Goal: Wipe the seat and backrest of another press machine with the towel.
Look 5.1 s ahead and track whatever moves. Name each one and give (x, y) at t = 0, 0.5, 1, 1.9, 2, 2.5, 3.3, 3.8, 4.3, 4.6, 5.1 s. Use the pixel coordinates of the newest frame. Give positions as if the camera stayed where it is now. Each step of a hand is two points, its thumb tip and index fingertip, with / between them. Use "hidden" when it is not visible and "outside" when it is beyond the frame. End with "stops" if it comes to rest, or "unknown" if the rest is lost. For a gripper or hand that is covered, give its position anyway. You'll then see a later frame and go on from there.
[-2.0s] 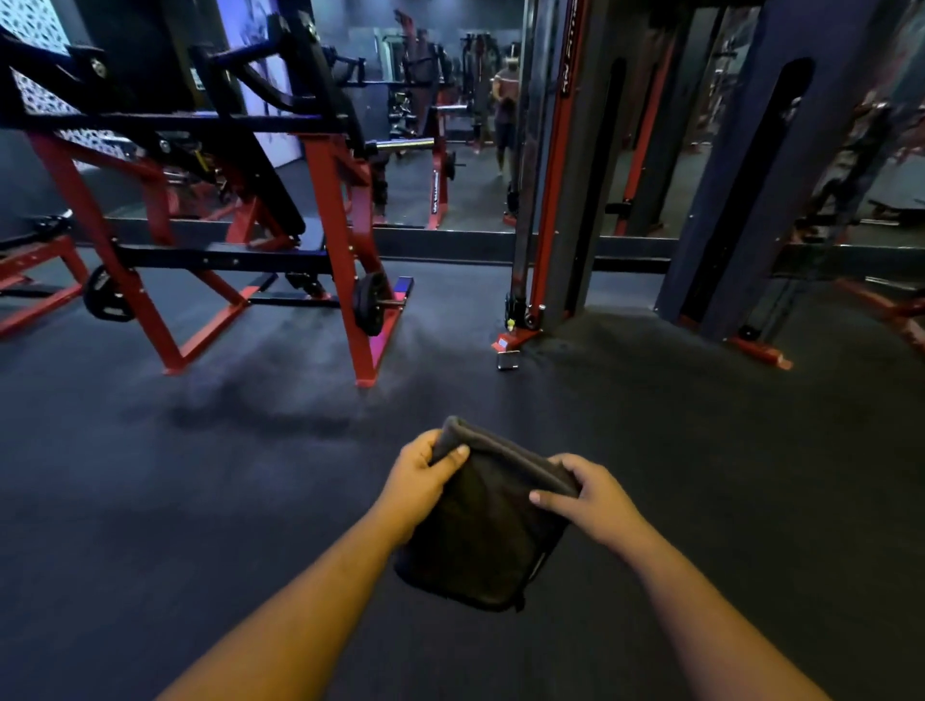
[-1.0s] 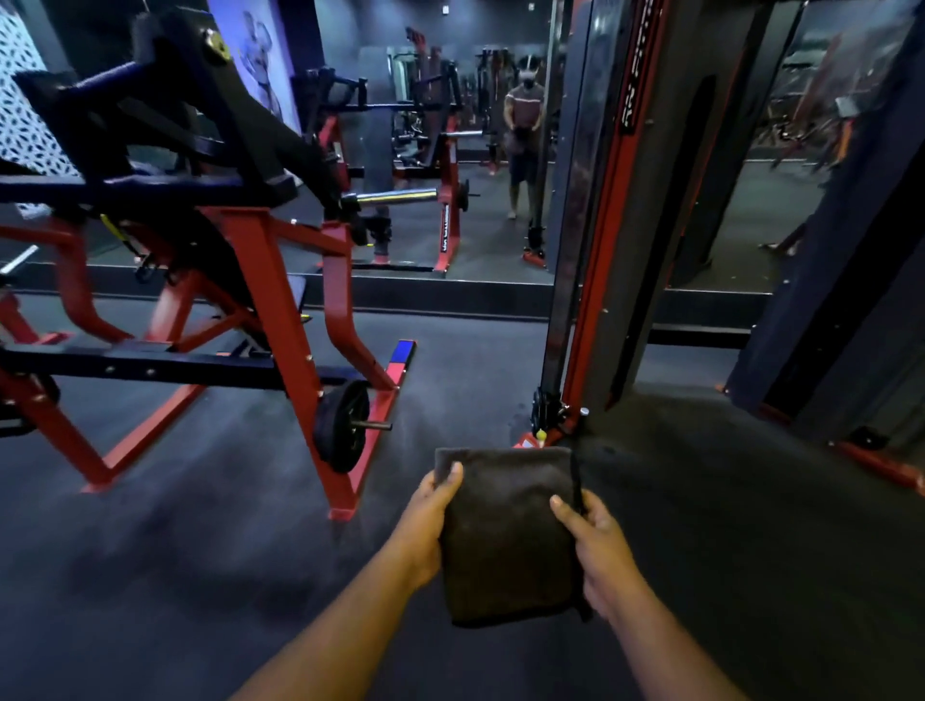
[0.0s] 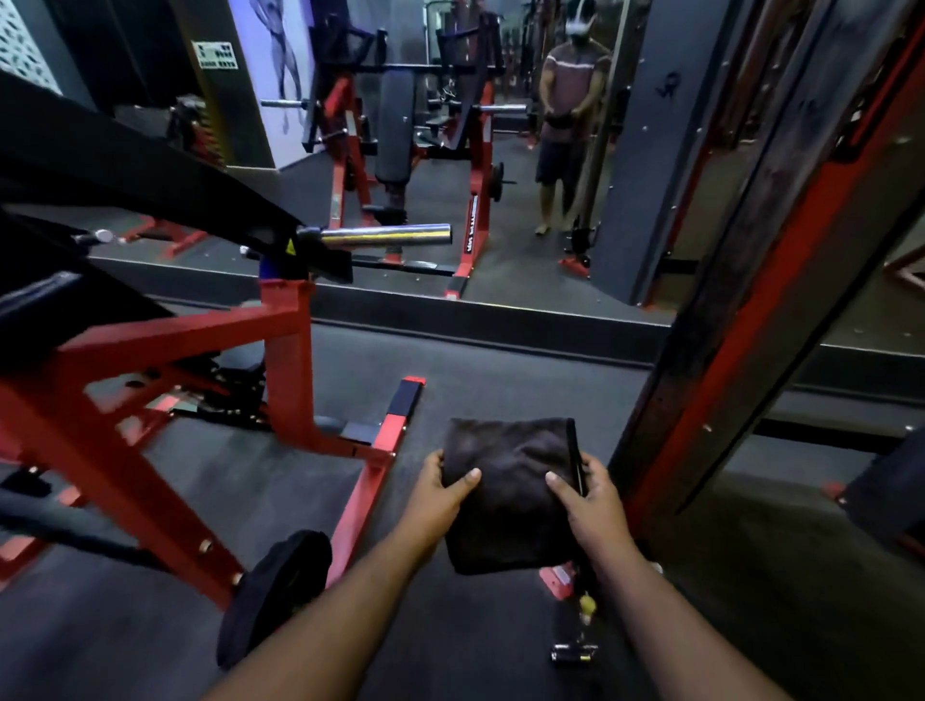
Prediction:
dark gray towel with green lining: (510, 494) (538, 343) (508, 287) (469, 226) (457, 221) (391, 195) (286, 224) (236, 282) (224, 330) stops
left hand: (481, 476)/(463, 460) (519, 329)/(509, 321) (496, 287)/(480, 279) (445, 222)/(440, 226) (437, 216)/(431, 219) (377, 185)/(365, 193) (275, 229)/(274, 233) (241, 294)/(243, 307) (248, 329)/(247, 345) stops
right hand: (547, 478)/(562, 456) (563, 334)/(575, 326) (516, 277)/(527, 269) (480, 221)/(481, 219) (469, 218)/(470, 217) (388, 191)/(386, 188) (299, 223)/(273, 218) (245, 281)/(222, 285) (238, 325)/(224, 336) stops

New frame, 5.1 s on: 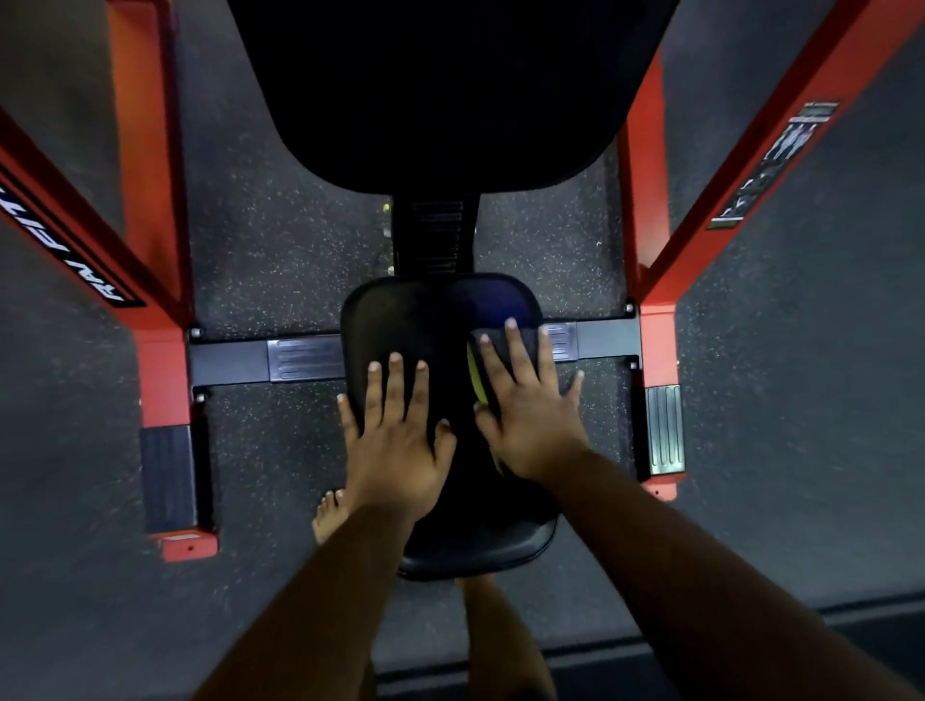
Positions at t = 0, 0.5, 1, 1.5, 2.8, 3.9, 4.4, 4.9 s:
dark gray towel with green lining: (506, 369) (509, 303) (505, 302) (458, 308) (469, 333) (392, 333) (408, 414) (503, 356)
left hand: (441, 422)/(417, 364) (439, 424)/(416, 367) (439, 422)/(416, 365) (441, 422)/(417, 364) (441, 421)/(415, 363) (419, 498)/(351, 457) (349, 546)/(308, 500) (446, 486)/(403, 425)
right hand: (474, 402)/(486, 334) (484, 320)/(496, 265) (480, 312)/(492, 261) (442, 331)/(425, 276) (456, 352)/(434, 297) (370, 337)/(347, 285) (365, 455)/(339, 391) (473, 380)/(470, 320)

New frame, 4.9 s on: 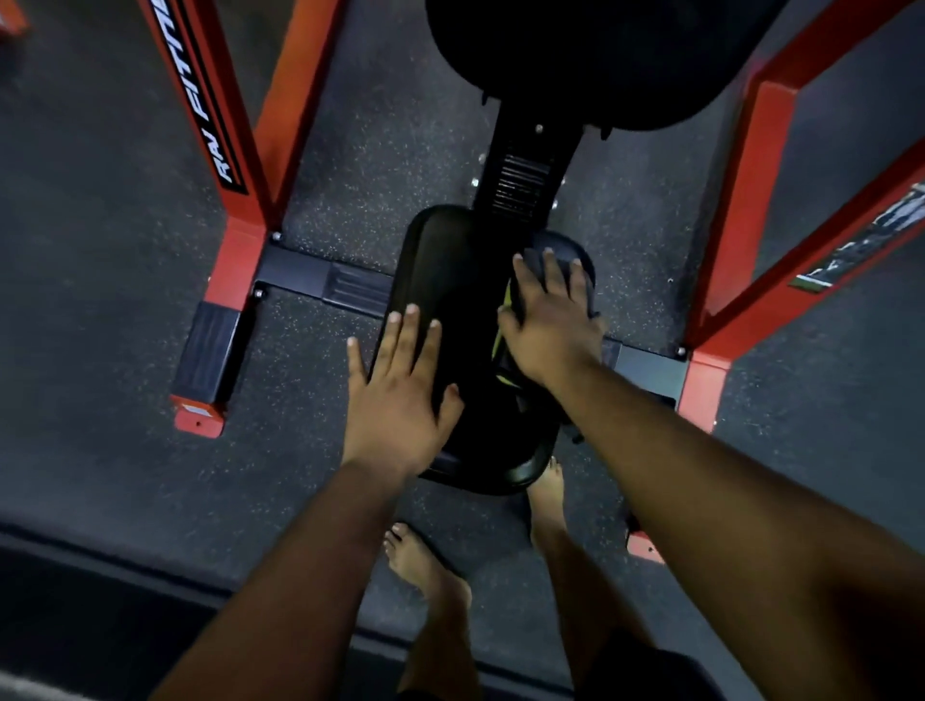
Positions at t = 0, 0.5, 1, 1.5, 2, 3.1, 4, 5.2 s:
dark gray towel with green lining: (541, 296) (553, 273) (548, 273) (552, 267) (469, 268) (546, 527) hidden hidden
left hand: (448, 386)/(429, 319) (447, 388)/(439, 321) (449, 389)/(437, 321) (438, 396)/(430, 330) (422, 404)/(403, 328) (621, 521)/(630, 424) unknown
right hand: (505, 309)/(522, 254) (537, 261)/(559, 215) (529, 269)/(551, 222) (512, 262)/(534, 218) (446, 227)/(456, 190) (408, 664)/(648, 314) unknown

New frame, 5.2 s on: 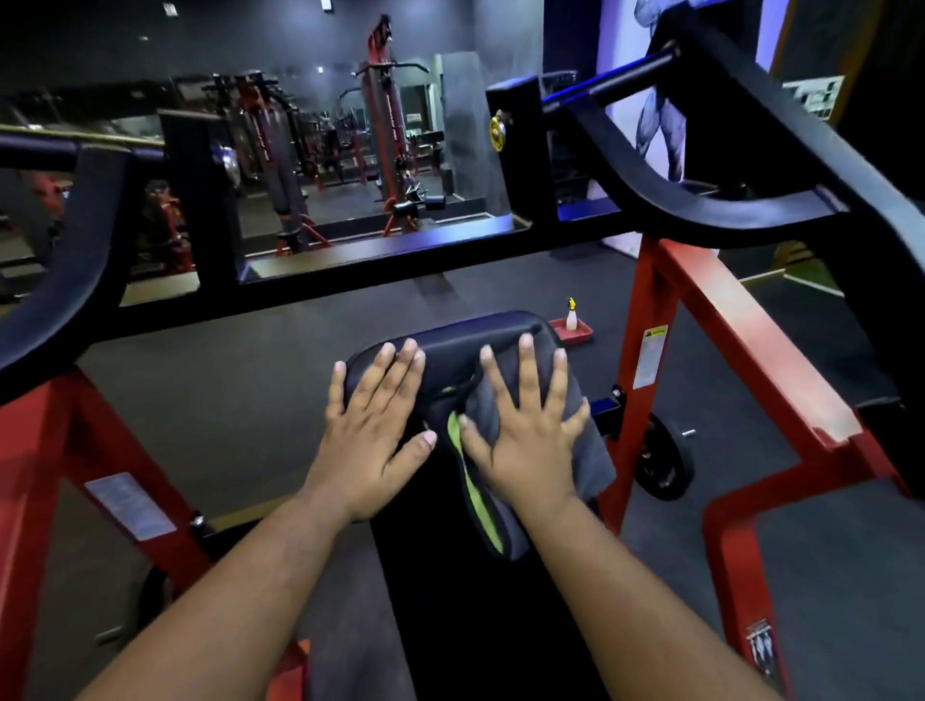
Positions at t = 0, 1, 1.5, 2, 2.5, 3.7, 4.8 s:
dark gray towel with green lining: (532, 441) (518, 407) (434, 420) (514, 540) (549, 576) (519, 617) (572, 660)
left hand: (429, 426)/(414, 353) (451, 446)/(413, 364) (378, 458)/(320, 370) (424, 492)/(406, 391) (473, 463)/(478, 367) (461, 537)/(501, 469) (494, 607)/(543, 545)
right hand: (461, 417)/(492, 350) (472, 382)/(506, 317) (346, 426)/(375, 344) (464, 524)/(500, 463) (537, 549)/(596, 508) (487, 591)/(573, 581) (543, 621)/(618, 628)

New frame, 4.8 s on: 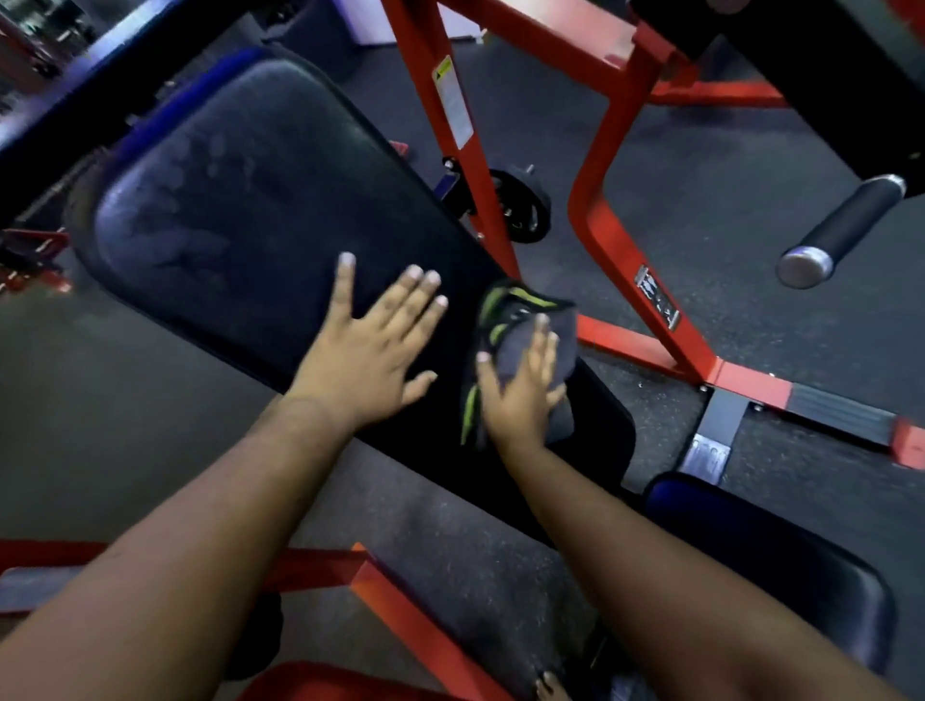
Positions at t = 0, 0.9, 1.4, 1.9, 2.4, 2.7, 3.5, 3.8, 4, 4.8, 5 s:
dark gray towel with green lining: (520, 361) (602, 451) (533, 452) (322, 225) (203, 204) (387, 372) (560, 508) (676, 579) (769, 615) outside outside
left hand: (434, 368)/(439, 288) (503, 412)/(510, 339) (483, 386)/(492, 322) (299, 374)/(197, 306) (262, 393)/(82, 354) (381, 475)/(262, 403) (551, 570)/(477, 486) (648, 631)/(574, 498) (733, 639)/(677, 551) outside outside
right hand: (482, 353)/(540, 315) (587, 448)/(626, 448) (497, 455)/(555, 424) (264, 286)/(280, 192) (208, 316)/(135, 226) (405, 458)/(356, 427) (598, 557)/(555, 544) (660, 548)/(634, 533) (771, 573)/(750, 541) outside outside

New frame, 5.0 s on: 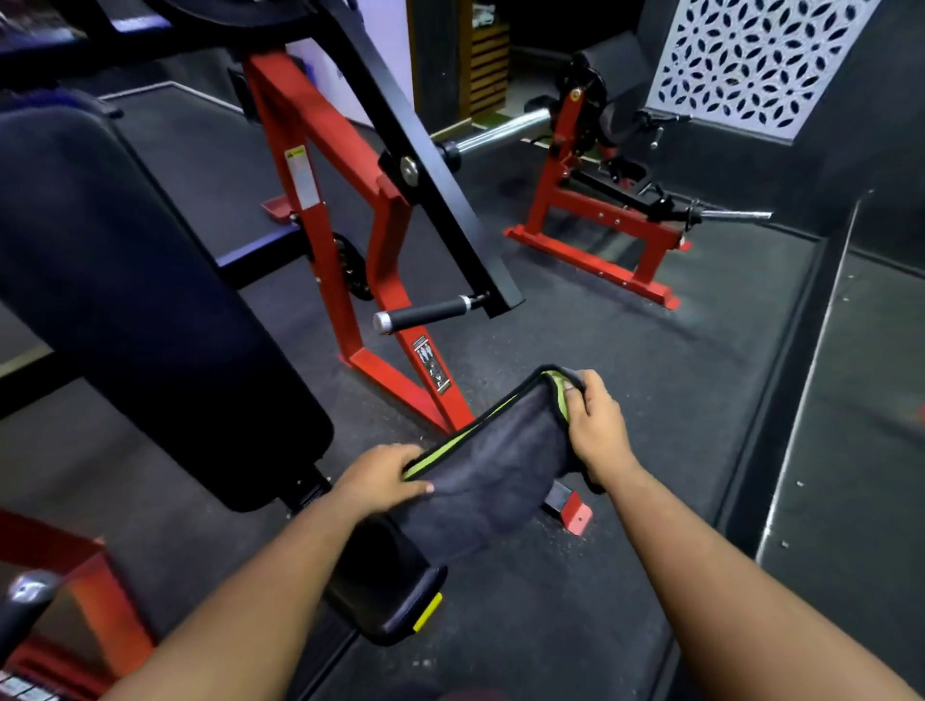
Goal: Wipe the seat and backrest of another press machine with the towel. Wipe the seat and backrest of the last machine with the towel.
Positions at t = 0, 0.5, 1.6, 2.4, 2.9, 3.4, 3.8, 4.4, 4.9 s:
dark gray towel with green lining: (488, 470) (588, 391) (723, 230) (682, 143) (622, 104) (548, 80) (544, 50) (573, 33) (588, 48)
left hand: (434, 488)/(417, 470) (540, 390)/(524, 391) (689, 211)/(694, 213) (677, 119)/(667, 131) (633, 91)/(621, 90) (551, 74)/(549, 70) (533, 42)/(531, 43) (566, 18)/(566, 16) (582, 45)/(582, 51)
right hand: (566, 385)/(561, 386) (669, 337)/(664, 330) (737, 221)/(736, 210) (708, 129)/(706, 131) (629, 82)/(629, 89) (558, 68)/(558, 67) (556, 38)/(558, 39) (592, 20)/(602, 23) (577, 49)/(592, 41)

